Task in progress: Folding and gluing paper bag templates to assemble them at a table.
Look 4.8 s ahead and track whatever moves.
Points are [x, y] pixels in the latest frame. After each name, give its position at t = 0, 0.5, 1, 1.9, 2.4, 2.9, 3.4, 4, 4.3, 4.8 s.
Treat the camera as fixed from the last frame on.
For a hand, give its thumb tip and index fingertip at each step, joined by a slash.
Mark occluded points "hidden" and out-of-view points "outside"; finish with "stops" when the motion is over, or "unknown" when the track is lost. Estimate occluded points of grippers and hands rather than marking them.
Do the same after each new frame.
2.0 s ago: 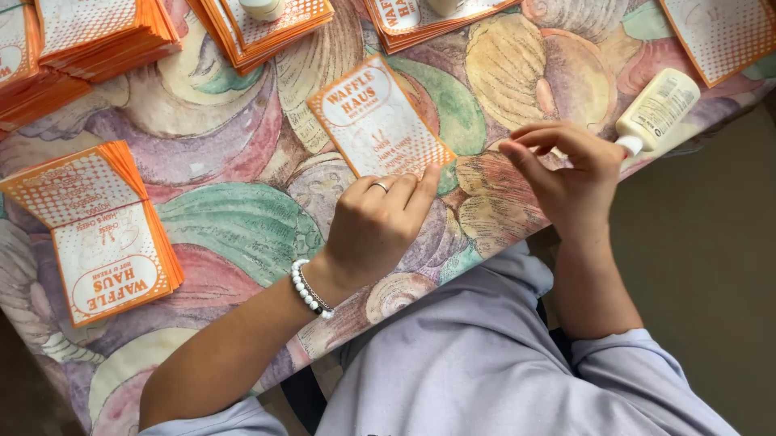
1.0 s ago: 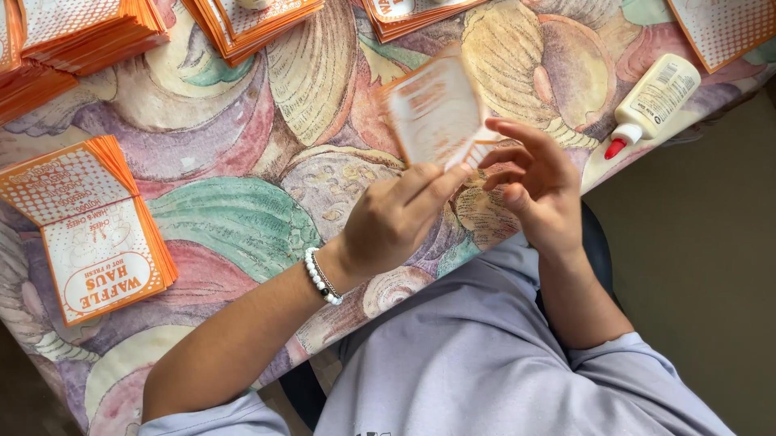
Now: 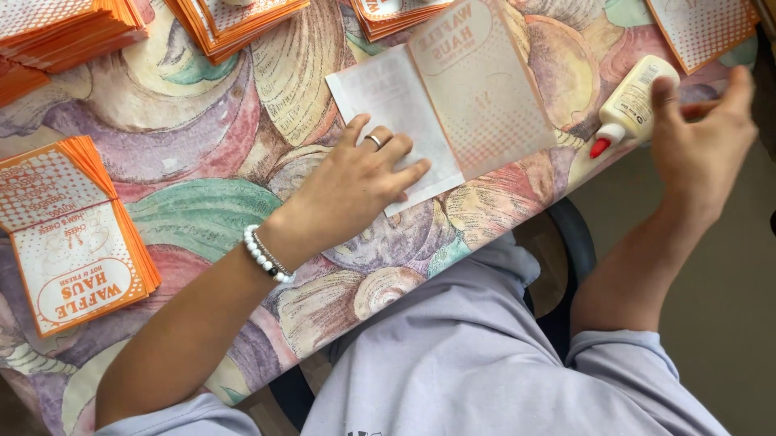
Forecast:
orange and white Waffle Haus paper bag: [439, 109] [460, 124] [460, 126] [457, 124] stops
white glue bottle with red tip: [635, 99] [690, 82] [634, 158] [532, 193] [529, 196] [533, 193] [547, 181] [522, 203] [557, 186] [573, 176]
left hand: [399, 192]/[427, 163] [442, 220]/[475, 149] [437, 220]/[479, 153] [431, 223]/[477, 154] stops
right hand: [657, 76]/[737, 66] [711, 73]/[678, 63] [610, 165]/[671, 133] [503, 188]/[523, 183] [502, 187]/[521, 185] [510, 181]/[530, 174] [533, 166]/[555, 160] [507, 194]/[529, 187] [544, 172]/[599, 153] [562, 163]/[607, 158]

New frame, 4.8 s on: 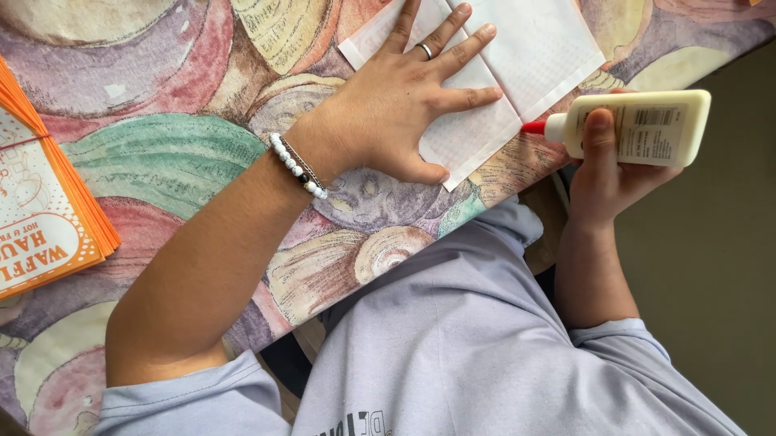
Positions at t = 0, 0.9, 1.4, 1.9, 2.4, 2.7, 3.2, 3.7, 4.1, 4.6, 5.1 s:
orange and white Waffle Haus paper bag: [478, 58] [479, 58] [460, 78] [474, 53] [462, 57] [460, 59] [460, 60] [463, 61] stops
white glue bottle with red tip: [630, 127] [634, 121] [756, 100] [655, 129] [549, 173] [536, 179] [551, 171] [610, 148] [650, 126] [655, 125] [672, 115]
left hand: [441, 180]/[502, 93] [446, 178]/[501, 91] [449, 164]/[511, 104] [489, 135]/[514, 97] [456, 172]/[486, 112] stops
right hand: [601, 113]/[657, 108] [608, 108]/[659, 111] [769, 85]/[732, 79] [620, 122]/[651, 104] [507, 164]/[529, 149] [499, 173]/[519, 156] [516, 162]/[539, 147] [577, 131]/[629, 117] [618, 109]/[672, 111] [621, 112]/[689, 114] [645, 104]/[714, 116]

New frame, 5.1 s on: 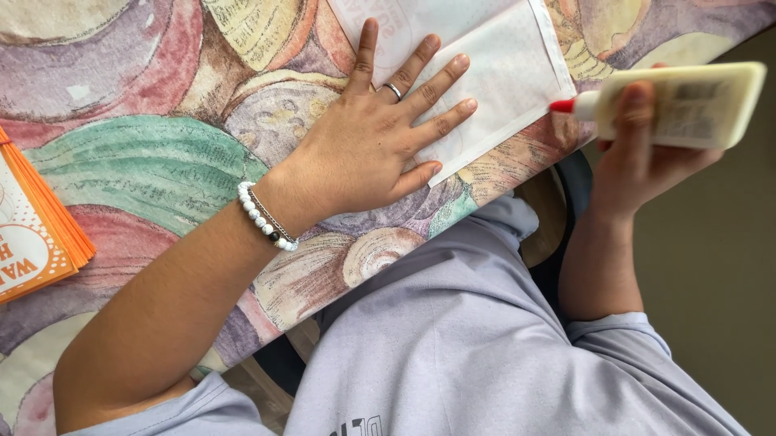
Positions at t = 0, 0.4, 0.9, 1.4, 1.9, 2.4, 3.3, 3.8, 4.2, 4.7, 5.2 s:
orange and white Waffle Haus paper bag: [453, 46] [455, 47] [451, 51] [448, 48] [446, 56] [465, 70] [480, 215] [534, 114] [528, 128] [526, 157] [545, 138]
white glue bottle with red tip: [672, 107] [653, 114] [682, 96] [720, 75] [708, 54] [722, 53] stops
left hand: [444, 169]/[476, 104] [446, 169]/[478, 105] [445, 170]/[476, 106] [442, 169]/[472, 106] [443, 162]/[460, 136] [440, 164]/[446, 154] [475, 148]/[487, 149] [458, 124]/[460, 86] [492, 147]/[486, 77] [479, 139]/[481, 115] [488, 156]/[490, 139]
right hand: [643, 94]/[716, 106] [618, 100]/[674, 89] [655, 82]/[706, 100] [714, 56]/[682, 71] [733, 43]/outside [503, 36]/outside [553, 128]/[533, 143] [632, 174]/outside [556, 111]/outside [584, 138]/[755, 19] [533, 188]/[548, 89]

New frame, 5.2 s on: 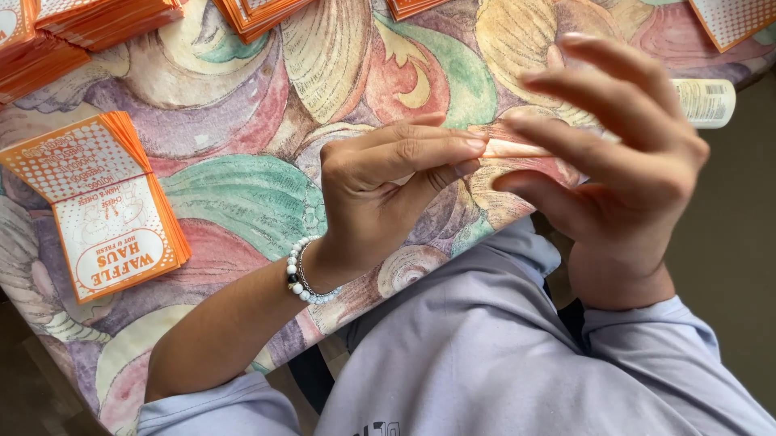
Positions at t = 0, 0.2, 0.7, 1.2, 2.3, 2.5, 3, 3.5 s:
orange and white Waffle Haus paper bag: [509, 150] [502, 134] [487, 138] [504, 139] [474, 135] [459, 135] [455, 135] [461, 139]
left hand: [475, 165]/[473, 151] [473, 174]/[474, 156] [404, 123]/[413, 61] [421, 116]/[418, 105] [427, 174]/[420, 123] [431, 203]/[421, 137] stops
right hand: [501, 179]/[509, 121] [500, 153]/[501, 146] [509, 156]/[584, 31] [582, 149]/[659, 36] [499, 91]/[497, 50] [493, 84]/[480, 59] [486, 107]/[464, 105] [529, 98]/[496, 87]

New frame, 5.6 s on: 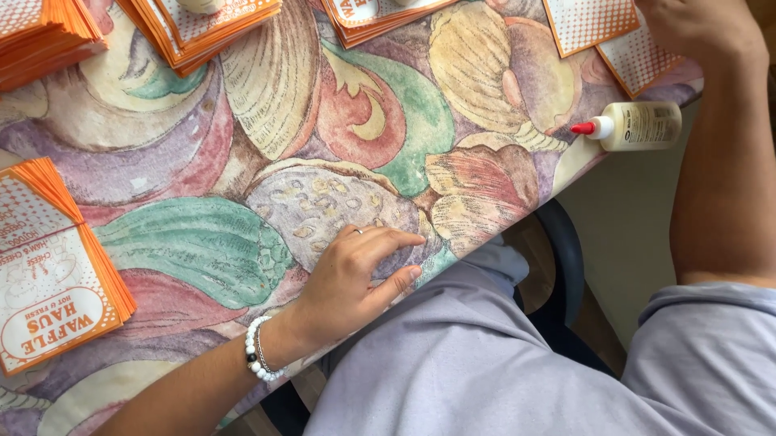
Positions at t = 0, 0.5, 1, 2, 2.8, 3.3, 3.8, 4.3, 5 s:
small stack of Waffle Haus paper bags: hidden hidden [567, 26] [501, 55] [456, 132] [448, 120] [453, 124] [447, 125] [439, 127]
left hand: [418, 269]/[426, 243] [537, 89]/[524, 52] [511, 47]/outside [475, 85]/[461, 79] [428, 203]/[397, 125] [422, 197]/[405, 119] [422, 195]/[402, 128] [427, 191]/[411, 121] [438, 160]/[426, 92]

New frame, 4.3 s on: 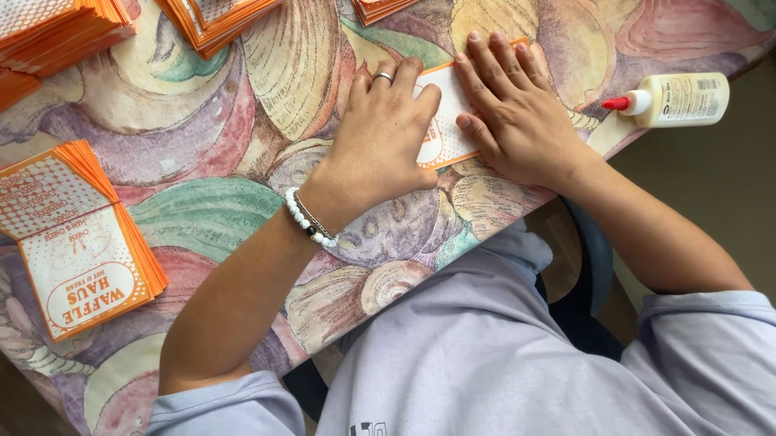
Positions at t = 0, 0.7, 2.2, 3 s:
small stack of Waffle Haus paper bags: [467, 109] [456, 114] [502, 69] outside
left hand: [445, 177]/[429, 105] [457, 146]/[445, 75] [472, 125]/[431, 27] outside
right hand: [462, 120]/[458, 56] [473, 108]/[466, 48] [572, 30]/[584, 15] outside

